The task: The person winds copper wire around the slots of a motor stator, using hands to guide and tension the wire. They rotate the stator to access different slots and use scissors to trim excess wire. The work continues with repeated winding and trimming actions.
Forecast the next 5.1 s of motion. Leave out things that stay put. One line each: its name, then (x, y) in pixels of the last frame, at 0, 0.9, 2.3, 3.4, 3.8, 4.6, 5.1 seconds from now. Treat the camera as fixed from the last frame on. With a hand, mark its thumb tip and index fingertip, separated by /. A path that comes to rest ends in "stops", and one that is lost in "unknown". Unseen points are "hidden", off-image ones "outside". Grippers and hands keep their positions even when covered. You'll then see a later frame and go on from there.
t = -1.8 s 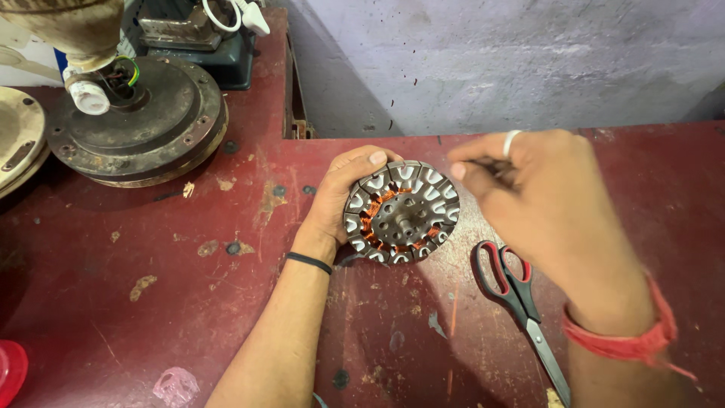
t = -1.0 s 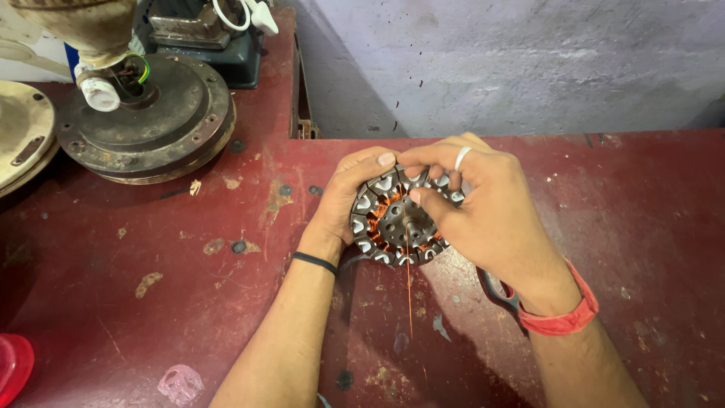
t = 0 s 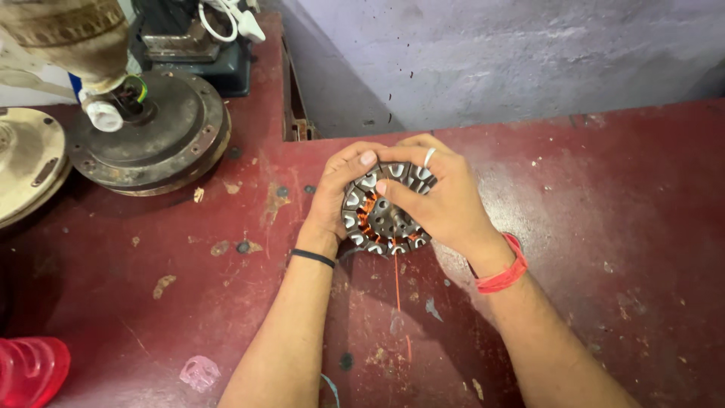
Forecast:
round motor stator with copper coils: (391, 209) (397, 212) (403, 211) (404, 200) (410, 224) (423, 254) (424, 249)
thin copper wire strand: (398, 286) (388, 237) (403, 243) (402, 395) (360, 322) (420, 258) (415, 326)
left hand: (368, 151)/(383, 152) (390, 210)/(392, 217) (400, 235)/(404, 225) outside (351, 308)/(350, 302) (413, 259)/(421, 256) (402, 358)/(420, 349)
right hand: (381, 186)/(379, 155) (398, 184)/(392, 156) (414, 187)/(398, 169) (411, 181)/(403, 159) (419, 205)/(410, 178) (423, 236)/(419, 208) (427, 231)/(424, 203)

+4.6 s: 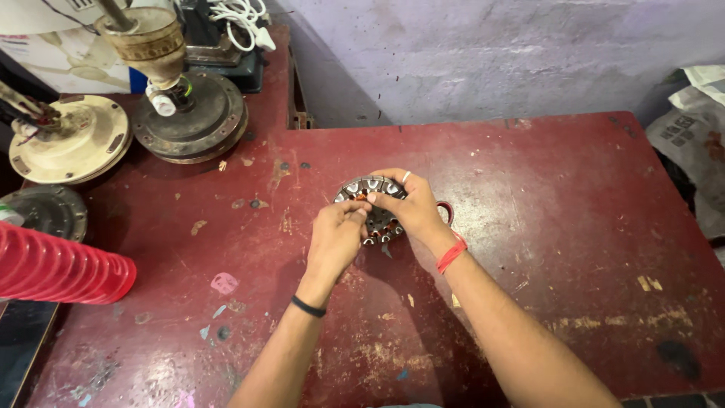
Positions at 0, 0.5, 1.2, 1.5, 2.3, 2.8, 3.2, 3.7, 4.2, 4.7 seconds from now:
thin copper wire strand: (367, 211) (365, 256) (365, 246) (373, 214) (368, 271) (355, 188) (364, 184) (365, 189) (368, 187) (374, 224)
left hand: (362, 210)/(369, 210) (354, 274)/(367, 271) (365, 254)/(359, 250) (372, 210)/(366, 222) (361, 283)/(368, 298) (350, 179)/(361, 194) (358, 175)/(366, 194) (358, 180)/(369, 199) (361, 183)/(368, 202) (363, 218)/(376, 228)
right hand: (371, 197)/(371, 179) (373, 194)/(373, 176) (372, 191)/(373, 175) (372, 193)/(372, 176) (370, 194)/(362, 175) (373, 196)/(368, 188) (378, 188)/(382, 161) (378, 190)/(372, 168) (379, 191)/(367, 178) (376, 197)/(373, 181)

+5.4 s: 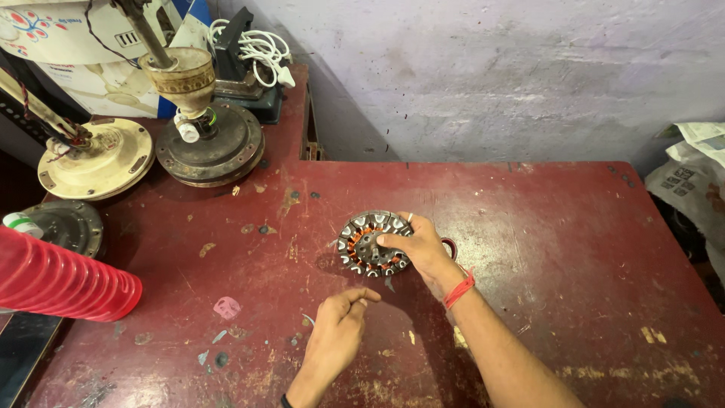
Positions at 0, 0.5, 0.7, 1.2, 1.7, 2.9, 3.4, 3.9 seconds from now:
thin copper wire strand: (373, 290) (363, 317) (357, 326) (376, 242) (369, 254) (361, 314) (371, 303) (365, 238)
left hand: (361, 302)/(376, 302) (352, 339)/(367, 340) (347, 346)/(362, 350) (376, 242)/(373, 251) (363, 259)/(370, 256) (356, 362)/(356, 341) (373, 325)/(382, 319) (360, 231)/(360, 236)
right hand: (380, 239)/(378, 222) (379, 242)/(377, 227) (379, 241)/(378, 226) (379, 234)/(380, 233) (379, 235)/(382, 233) (377, 233)/(377, 230) (372, 254)/(367, 237) (380, 237)/(382, 225)

